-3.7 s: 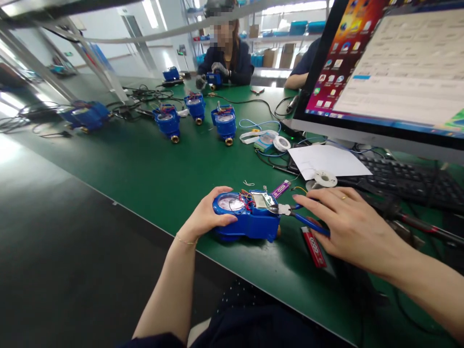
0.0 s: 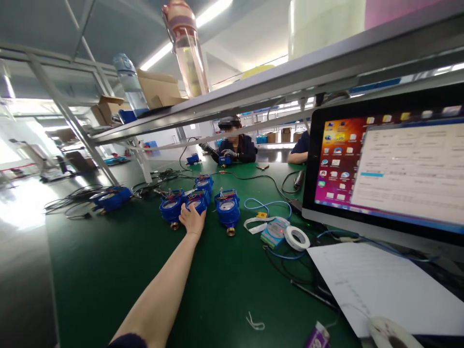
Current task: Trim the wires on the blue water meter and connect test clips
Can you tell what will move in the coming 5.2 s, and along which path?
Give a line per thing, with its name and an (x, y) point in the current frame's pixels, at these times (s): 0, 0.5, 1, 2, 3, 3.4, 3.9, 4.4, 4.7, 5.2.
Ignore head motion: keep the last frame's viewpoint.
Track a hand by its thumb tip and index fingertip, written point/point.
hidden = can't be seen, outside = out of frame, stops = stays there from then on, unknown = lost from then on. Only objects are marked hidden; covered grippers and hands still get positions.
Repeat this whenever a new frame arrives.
blue water meter: (228, 209) (226, 211) outside outside outside outside outside outside outside outside
left hand: (205, 210)/(196, 203) (233, 213)/(217, 203) outside unknown

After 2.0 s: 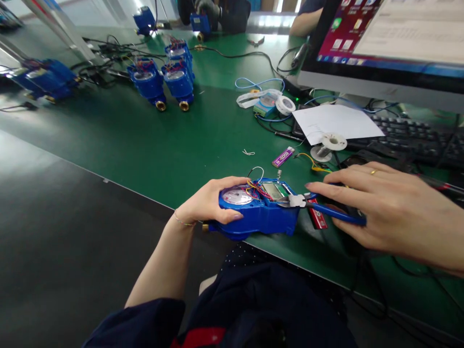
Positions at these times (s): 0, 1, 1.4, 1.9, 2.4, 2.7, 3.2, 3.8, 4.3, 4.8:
blue-handled wire cutters: (316, 205) (314, 198) (313, 198) (315, 200) (313, 198) (313, 202) (313, 201) (305, 206) (310, 209) (310, 208)
right hand: (327, 206)/(309, 190) (325, 195)/(303, 185) (331, 192)/(307, 186) (325, 199)/(305, 188) (322, 195)/(302, 186) (320, 200)/(303, 187) (326, 199)/(306, 189) (320, 207)/(308, 193) (313, 211)/(309, 192) (323, 208)/(310, 194)

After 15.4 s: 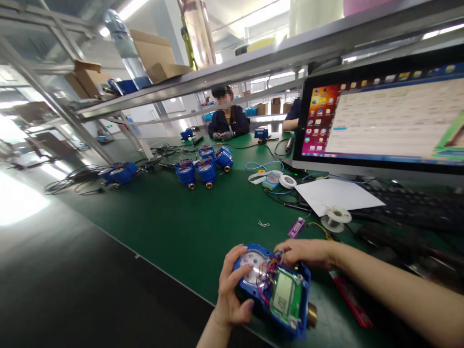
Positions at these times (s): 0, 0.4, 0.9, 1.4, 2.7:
blue water meter: (274, 288) (282, 279) stops
yellow and green test clip cable: (323, 231) (323, 231) (346, 255) outside (332, 341)
left hand: (248, 301)/(249, 269) (276, 300)/(262, 281) (254, 281)/(249, 268) outside (299, 311)/(314, 315)
right hand: (282, 269)/(276, 270) (335, 221)/(332, 224) (320, 226)/(329, 236) outside outside

